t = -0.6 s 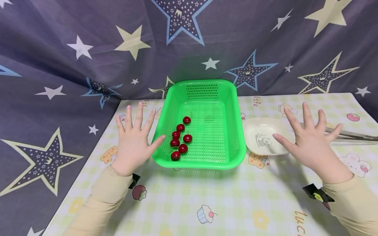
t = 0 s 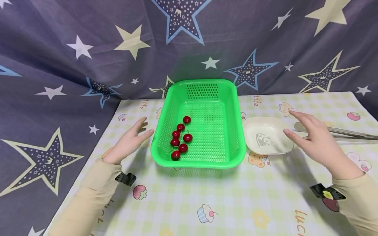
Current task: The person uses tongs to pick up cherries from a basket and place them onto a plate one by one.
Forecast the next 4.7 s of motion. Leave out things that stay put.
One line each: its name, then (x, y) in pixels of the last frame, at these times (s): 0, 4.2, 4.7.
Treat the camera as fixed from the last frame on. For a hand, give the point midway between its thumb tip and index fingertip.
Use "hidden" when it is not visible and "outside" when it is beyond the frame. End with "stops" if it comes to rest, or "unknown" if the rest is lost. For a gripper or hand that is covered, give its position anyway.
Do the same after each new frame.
metal tongs: (351, 134) hidden (326, 117)
left hand: (146, 122) (157, 128) (158, 128)

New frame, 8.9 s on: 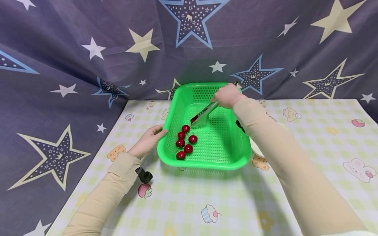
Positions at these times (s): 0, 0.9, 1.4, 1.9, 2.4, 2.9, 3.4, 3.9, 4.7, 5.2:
metal tongs: (211, 107) (213, 100) (226, 100) (238, 105) (244, 110) (258, 115) (279, 119) (295, 122) (298, 129) (297, 130)
red cherry: (193, 120) (191, 108) (197, 106) (206, 111) (210, 117) (222, 117) (242, 116) (257, 116) (262, 125) (261, 127)
right hand: (210, 105) (215, 97) (227, 98) (238, 104) (244, 109) (258, 114) (277, 118) (295, 123) (299, 131) (297, 130)

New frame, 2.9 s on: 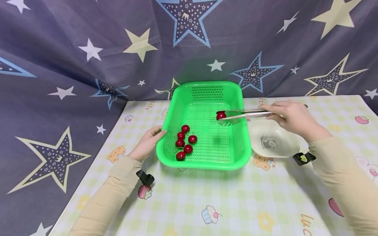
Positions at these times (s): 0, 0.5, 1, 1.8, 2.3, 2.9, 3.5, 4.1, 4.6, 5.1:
metal tongs: (258, 113) (279, 117) (296, 121) (299, 128) (298, 128) (297, 128) (297, 125) (297, 123) (290, 115) (287, 108)
red cherry: (221, 116) (241, 115) (257, 115) (262, 123) (261, 126) (260, 127) stops
right hand: (258, 112) (278, 117) (296, 122) (301, 130) (299, 128) (297, 128) (296, 126) (296, 123) (290, 117) (284, 109)

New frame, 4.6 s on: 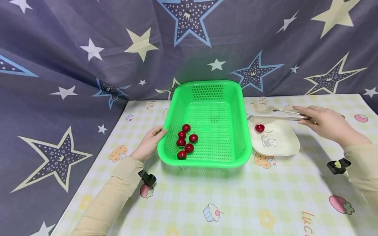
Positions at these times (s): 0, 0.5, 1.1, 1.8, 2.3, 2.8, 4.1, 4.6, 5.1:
metal tongs: (290, 114) (287, 107) (276, 104) (244, 105) (228, 105) (217, 112) (215, 117) (216, 116) (218, 115)
right hand: (290, 116) (284, 108) (274, 102) (246, 103) (227, 103) (215, 111) (211, 115) stops

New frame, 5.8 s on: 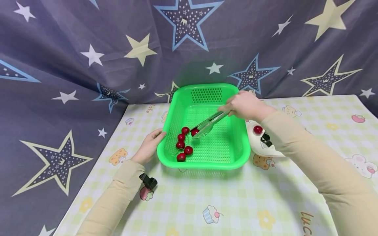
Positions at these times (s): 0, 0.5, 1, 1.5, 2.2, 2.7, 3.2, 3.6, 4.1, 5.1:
metal tongs: (221, 115) (226, 116) (232, 119) (240, 123) (260, 124) (285, 121) (300, 128) (299, 134) (295, 136) (297, 127)
red cherry: (195, 132) (197, 132) (198, 132) (204, 132) (223, 128) (245, 122) (260, 127) (260, 133) (257, 136) (255, 140)
right hand: (219, 114) (225, 115) (229, 117) (240, 122) (260, 123) (284, 122) (298, 129) (298, 135) (295, 136) (298, 128)

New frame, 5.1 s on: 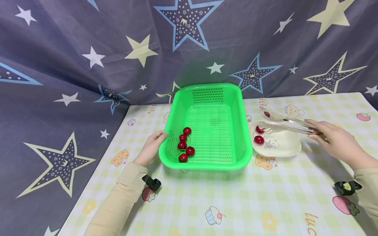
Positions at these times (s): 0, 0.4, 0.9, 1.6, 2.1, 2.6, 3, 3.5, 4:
metal tongs: (300, 126) (300, 116) (274, 106) (238, 104) (216, 107) (208, 112) (207, 112) (205, 114) (204, 115)
right hand: (301, 128) (301, 119) (273, 108) (238, 104) (216, 106) (207, 111) (204, 110) stops

